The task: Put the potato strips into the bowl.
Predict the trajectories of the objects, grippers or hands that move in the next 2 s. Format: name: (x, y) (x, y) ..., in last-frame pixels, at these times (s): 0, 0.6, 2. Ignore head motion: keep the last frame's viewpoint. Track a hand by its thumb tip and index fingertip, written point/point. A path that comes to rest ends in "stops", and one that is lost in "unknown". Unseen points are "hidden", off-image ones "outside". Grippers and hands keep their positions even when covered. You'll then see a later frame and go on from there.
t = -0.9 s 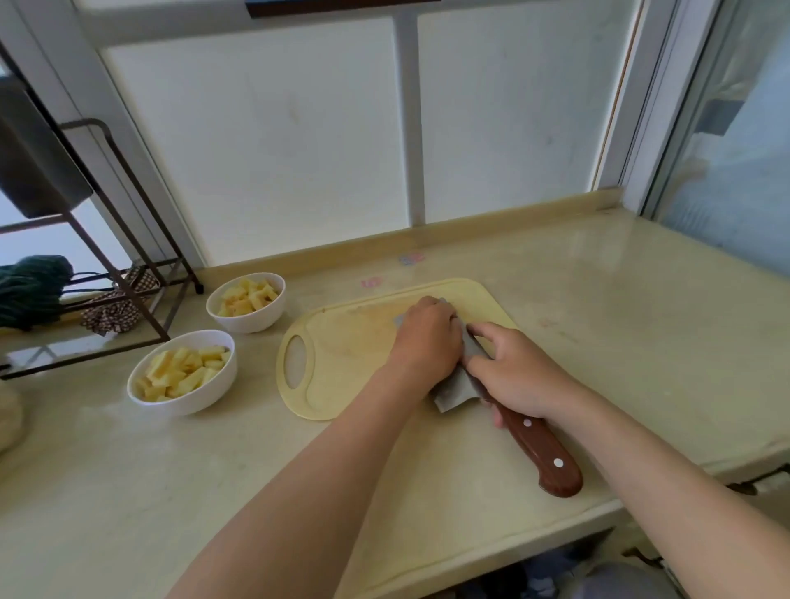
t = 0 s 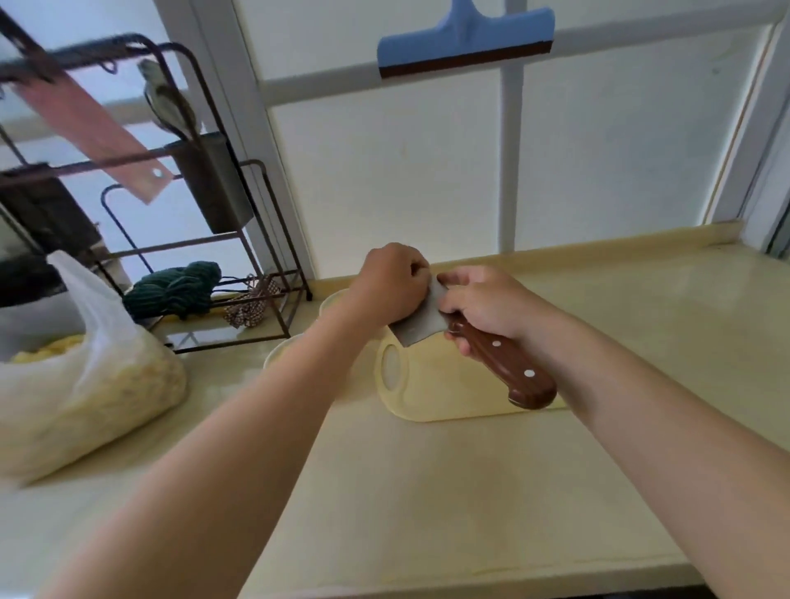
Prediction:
cleaver with brown wooden handle: (454, 324) (432, 326) (548, 366)
left hand: (413, 269)/(425, 280) (312, 341)/(309, 358) (472, 317)/(473, 329)
right hand: (445, 305)/(427, 295) (424, 316)/(412, 294) (574, 344)/(565, 340)

